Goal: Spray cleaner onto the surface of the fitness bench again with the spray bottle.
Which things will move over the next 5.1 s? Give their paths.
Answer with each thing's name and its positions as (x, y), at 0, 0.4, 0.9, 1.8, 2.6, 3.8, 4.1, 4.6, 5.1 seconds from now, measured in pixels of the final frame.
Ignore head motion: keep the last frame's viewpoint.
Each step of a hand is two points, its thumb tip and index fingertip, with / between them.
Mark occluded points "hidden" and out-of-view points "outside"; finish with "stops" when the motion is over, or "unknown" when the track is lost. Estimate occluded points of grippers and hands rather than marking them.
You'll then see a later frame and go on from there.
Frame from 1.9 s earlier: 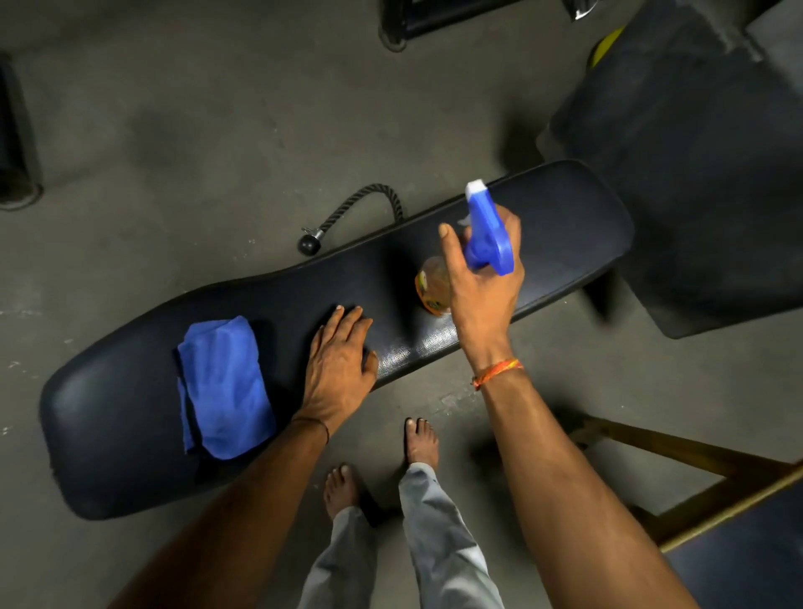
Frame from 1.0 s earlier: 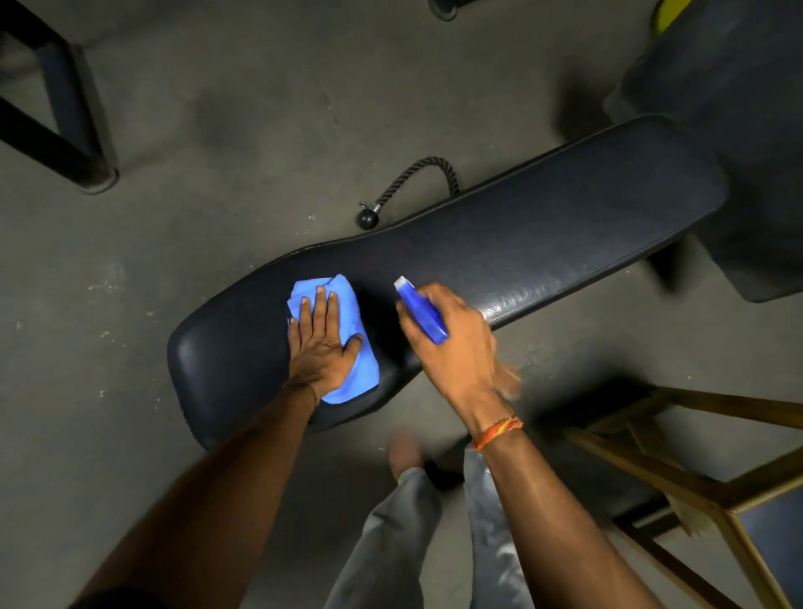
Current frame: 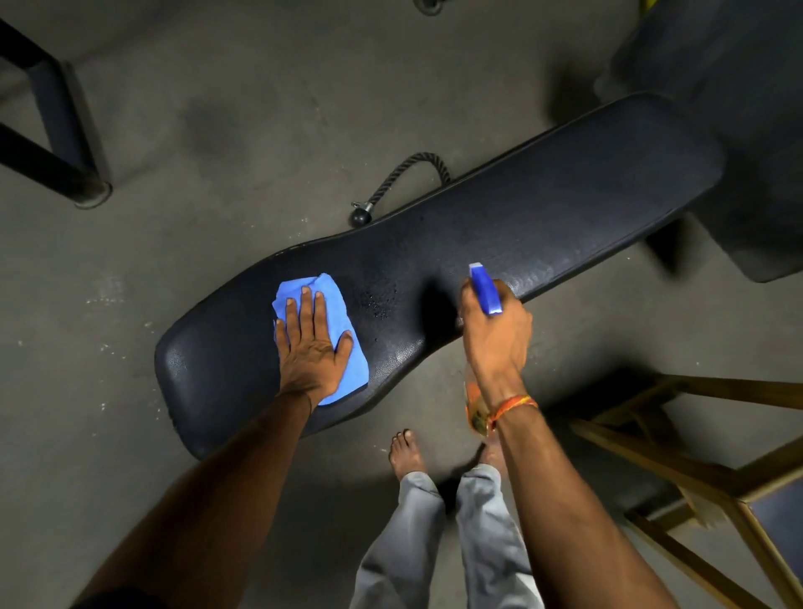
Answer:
clear spray bottle with blue nozzle: (482, 339) (487, 402) (506, 369) (545, 374) (570, 346) (591, 232) (611, 152) (604, 161) (624, 162)
left hand: (346, 333)/(316, 299) (346, 333)/(316, 299) (375, 315)/(355, 270) (459, 315)/(435, 241) stops
right hand: (473, 283)/(474, 308) (462, 346)/(471, 367) (501, 314)/(503, 332) (571, 298)/(564, 321) (628, 261)/(614, 280) (627, 149)/(635, 169) (661, 48)/(664, 76) (604, 120)/(655, 82) (617, 128)/(674, 99)

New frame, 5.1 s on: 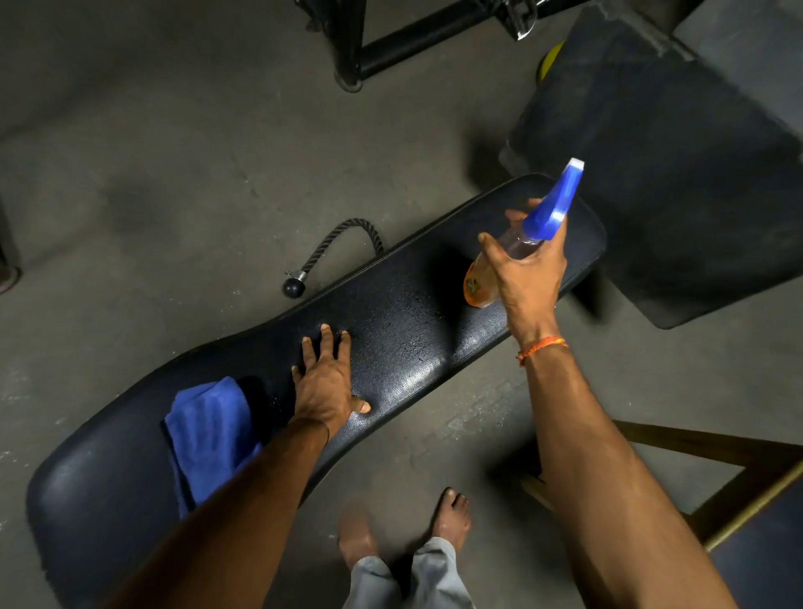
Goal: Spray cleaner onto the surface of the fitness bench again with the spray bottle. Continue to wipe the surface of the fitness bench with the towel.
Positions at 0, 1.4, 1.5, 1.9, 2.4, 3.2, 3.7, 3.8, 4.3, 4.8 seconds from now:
clear spray bottle with blue nozzle: (518, 241) (563, 193) (565, 193) (563, 193) (538, 225) stops
blue towel: (211, 442) (211, 442) (211, 442) (211, 442) (211, 442) (208, 459) (217, 397) (222, 400) (251, 369) (272, 358)
left hand: (368, 408)/(342, 330) (367, 409)/(342, 330) (368, 409)/(342, 330) (367, 408)/(342, 330) (367, 409)/(342, 330) (252, 449)/(215, 415) (249, 385)/(222, 360) (251, 393)/(226, 366) (272, 365)/(252, 339) (292, 353)/(268, 330)
right hand: (483, 236)/(529, 208) (527, 213)/(560, 194) (528, 214)/(563, 195) (526, 218)/(568, 200) (459, 324)/(462, 311) (393, 361)/(399, 343) (378, 337)/(379, 316) (378, 332)/(380, 310) (379, 339)/(378, 318) (381, 338)/(377, 317)

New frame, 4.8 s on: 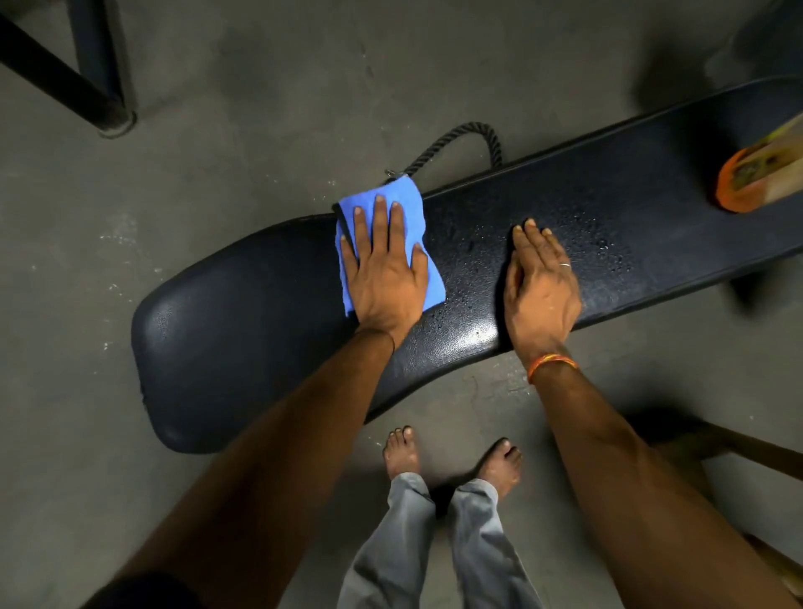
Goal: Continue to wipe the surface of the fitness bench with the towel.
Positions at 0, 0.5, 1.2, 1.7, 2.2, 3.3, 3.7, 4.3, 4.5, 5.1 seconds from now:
blue towel: (389, 247) (380, 283) (413, 307) (429, 308) (439, 280) (512, 219) (516, 227) (515, 223) (550, 264) (589, 223)
left hand: (412, 247)/(388, 214) (310, 286)/(289, 255) (309, 287)/(286, 252) (311, 287)/(287, 253) (309, 288)/(285, 253) (407, 272)/(389, 231) (407, 272)/(389, 231) (407, 272)/(389, 231) (408, 272)/(389, 232) (499, 246)/(479, 201)
right hand: (522, 255)/(522, 230) (456, 258)/(447, 229) (399, 322)/(404, 276) (405, 312)/(421, 269) (421, 288)/(428, 246) (486, 215)/(496, 180) (492, 228)/(499, 195) (489, 224)/(494, 187) (530, 280)/(530, 239) (571, 231)/(571, 194)

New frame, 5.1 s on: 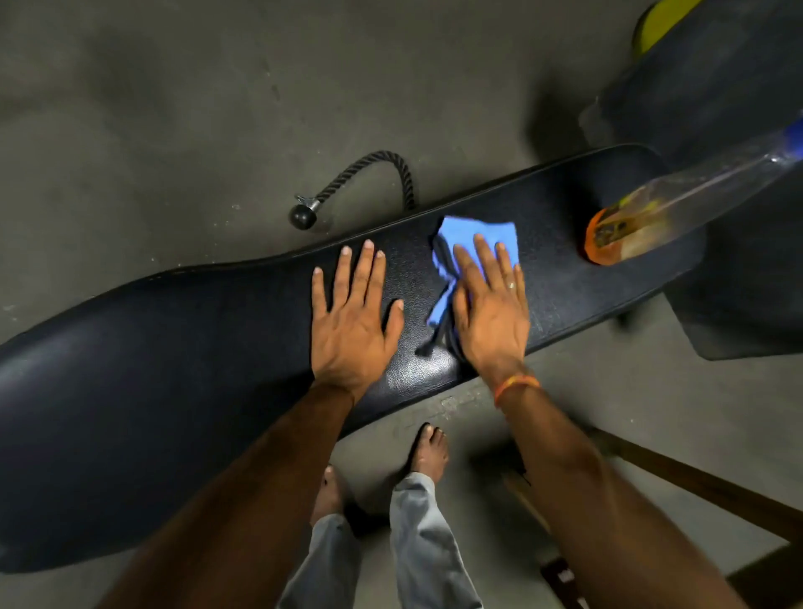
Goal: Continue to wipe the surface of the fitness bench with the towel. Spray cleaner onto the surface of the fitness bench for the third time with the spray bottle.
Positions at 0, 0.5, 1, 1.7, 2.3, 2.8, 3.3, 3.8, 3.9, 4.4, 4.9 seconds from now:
clear spray bottle with blue nozzle: (703, 195) (703, 195) (703, 195) (703, 195) (703, 195) (703, 195) (703, 195) (703, 195) (703, 195) (665, 214) (589, 307)
blue towel: (478, 279) (491, 270) (511, 254) (524, 229) (489, 272) (450, 282) (461, 294) (469, 301) stops
left hand: (396, 301)/(374, 254) (395, 302)/(373, 255) (393, 300)/(373, 253) (391, 301)/(373, 258) (383, 300)/(371, 258) (383, 301)/(368, 258) (384, 299)/(369, 255) (496, 295)/(468, 239) (496, 309)/(467, 255) (504, 309)/(467, 255) (519, 303)/(474, 245)
right hand: (462, 286)/(462, 248) (473, 279)/(474, 242) (497, 264)/(495, 228) (504, 241)/(505, 207) (467, 286)/(462, 245) (436, 297)/(424, 256) (497, 272)/(480, 252) (681, 238)/(709, 245) (705, 203)/(741, 221) (792, 116)/outside (686, 227)/(705, 228)

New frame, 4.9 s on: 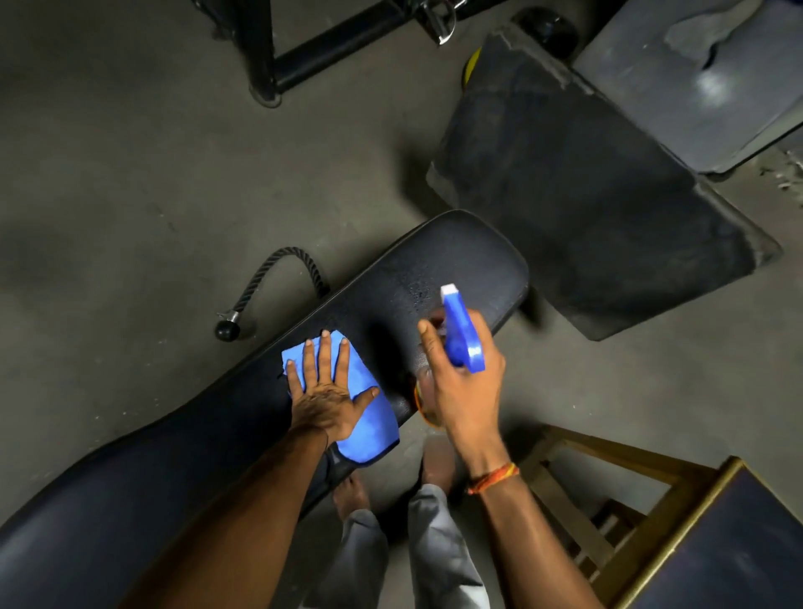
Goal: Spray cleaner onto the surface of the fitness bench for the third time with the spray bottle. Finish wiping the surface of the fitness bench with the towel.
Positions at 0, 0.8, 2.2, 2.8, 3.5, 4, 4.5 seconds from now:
clear spray bottle with blue nozzle: (447, 358) (457, 421) (473, 414) (483, 421) (473, 407) (407, 396) (254, 428)
left hand: (375, 386)/(339, 342) (374, 385)/(340, 344) (373, 385)/(342, 347) (374, 386)/(342, 347) (377, 387)/(342, 345) (411, 426)/(378, 363) (303, 432)/(267, 386)
right hand: (426, 325)/(436, 323) (455, 359)/(450, 380) (474, 350)/(469, 374) (493, 352)/(480, 372) (464, 348)/(460, 362) (376, 355)/(385, 346) (196, 459)/(235, 354)

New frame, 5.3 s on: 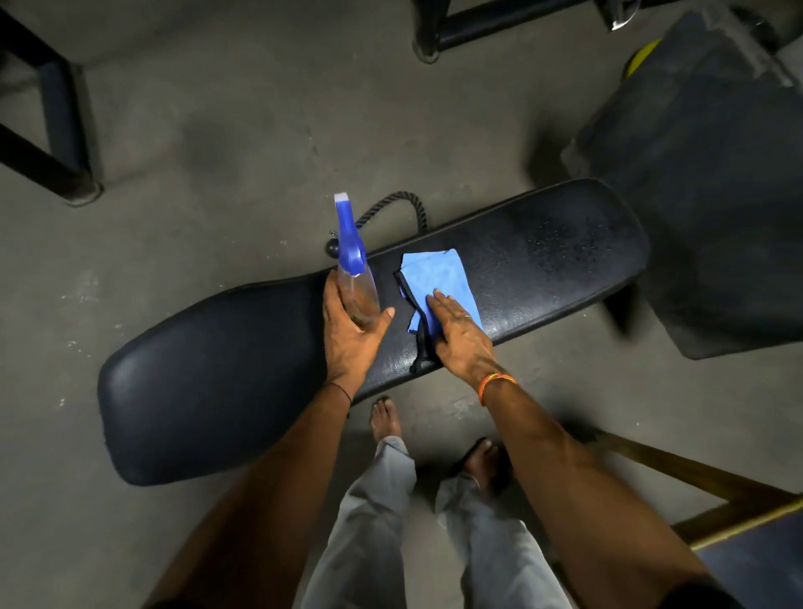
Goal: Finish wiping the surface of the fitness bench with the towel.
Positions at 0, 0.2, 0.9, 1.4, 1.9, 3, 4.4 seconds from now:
blue towel: (439, 296) (438, 297) (436, 300) (435, 306) (488, 279) (507, 252) (558, 260)
left hand: (396, 311)/(336, 273) (397, 314)/(339, 277) (398, 325)/(339, 298) (427, 369)/(421, 344) (492, 310)/(487, 283) (450, 269)/(431, 241) (450, 268)/(432, 241)
right hand: (443, 341)/(434, 295) (446, 342)/(434, 297) (448, 339)/(435, 297) (447, 320)/(433, 295) (526, 305)/(509, 275) (489, 241)/(492, 217) (545, 247)/(555, 224)

